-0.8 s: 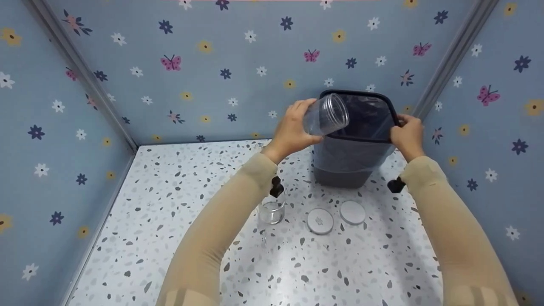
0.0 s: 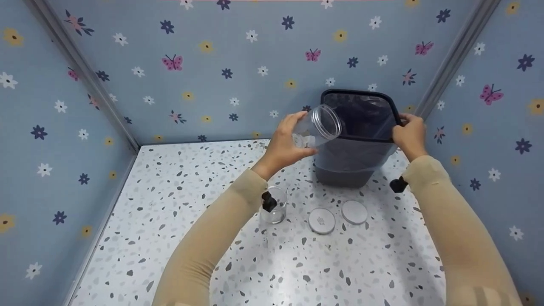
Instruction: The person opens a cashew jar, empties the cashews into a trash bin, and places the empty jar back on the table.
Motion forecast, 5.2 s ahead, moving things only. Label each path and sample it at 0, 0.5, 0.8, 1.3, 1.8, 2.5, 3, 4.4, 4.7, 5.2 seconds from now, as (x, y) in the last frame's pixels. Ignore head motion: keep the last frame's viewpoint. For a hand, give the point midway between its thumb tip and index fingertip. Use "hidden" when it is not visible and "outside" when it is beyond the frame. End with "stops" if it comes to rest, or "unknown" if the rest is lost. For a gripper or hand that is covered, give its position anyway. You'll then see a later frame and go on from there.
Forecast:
clear plastic jar: (316, 127) (303, 133) (296, 136) (281, 140) (264, 145) (237, 155) (222, 164) (203, 186) (202, 191) (203, 195)
left hand: (306, 127) (293, 132) (286, 135) (271, 140) (255, 145) (230, 156) (216, 163) (196, 187) (196, 191) (198, 196)

